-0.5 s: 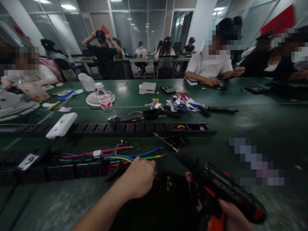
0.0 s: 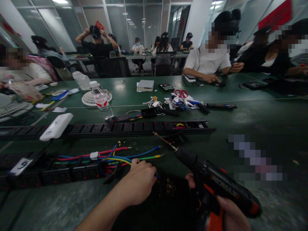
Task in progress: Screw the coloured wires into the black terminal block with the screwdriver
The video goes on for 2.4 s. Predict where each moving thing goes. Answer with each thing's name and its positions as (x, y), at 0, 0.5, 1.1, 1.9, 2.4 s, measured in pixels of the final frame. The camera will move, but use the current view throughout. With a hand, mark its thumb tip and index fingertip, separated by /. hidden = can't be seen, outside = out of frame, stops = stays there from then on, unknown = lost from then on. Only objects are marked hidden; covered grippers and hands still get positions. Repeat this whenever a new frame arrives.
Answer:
black and orange cordless screwdriver: (217, 183) (215, 181) (213, 179) (209, 175) (207, 174)
left hand: (156, 176)/(155, 181) (156, 177)/(156, 181) (157, 173)/(159, 175) (155, 172)/(159, 173) (150, 169)/(144, 173)

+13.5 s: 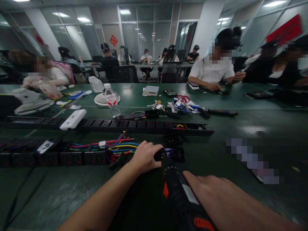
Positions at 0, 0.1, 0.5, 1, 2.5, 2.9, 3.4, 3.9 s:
right hand: (198, 224)/(182, 185) (198, 222)/(182, 186) (202, 214)/(185, 189) (199, 219)/(183, 188) (197, 224)/(182, 186) (198, 222)/(184, 187) (200, 220)/(182, 184) (185, 211)/(177, 180)

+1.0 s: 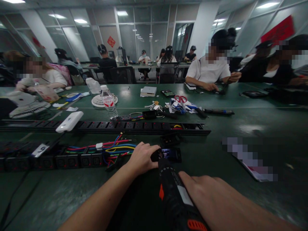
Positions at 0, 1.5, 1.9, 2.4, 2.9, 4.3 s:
right hand: (195, 220)/(179, 189) (192, 225)/(178, 187) (193, 223)/(180, 188) (195, 221)/(179, 185) (181, 212)/(173, 181) (194, 214)/(180, 188)

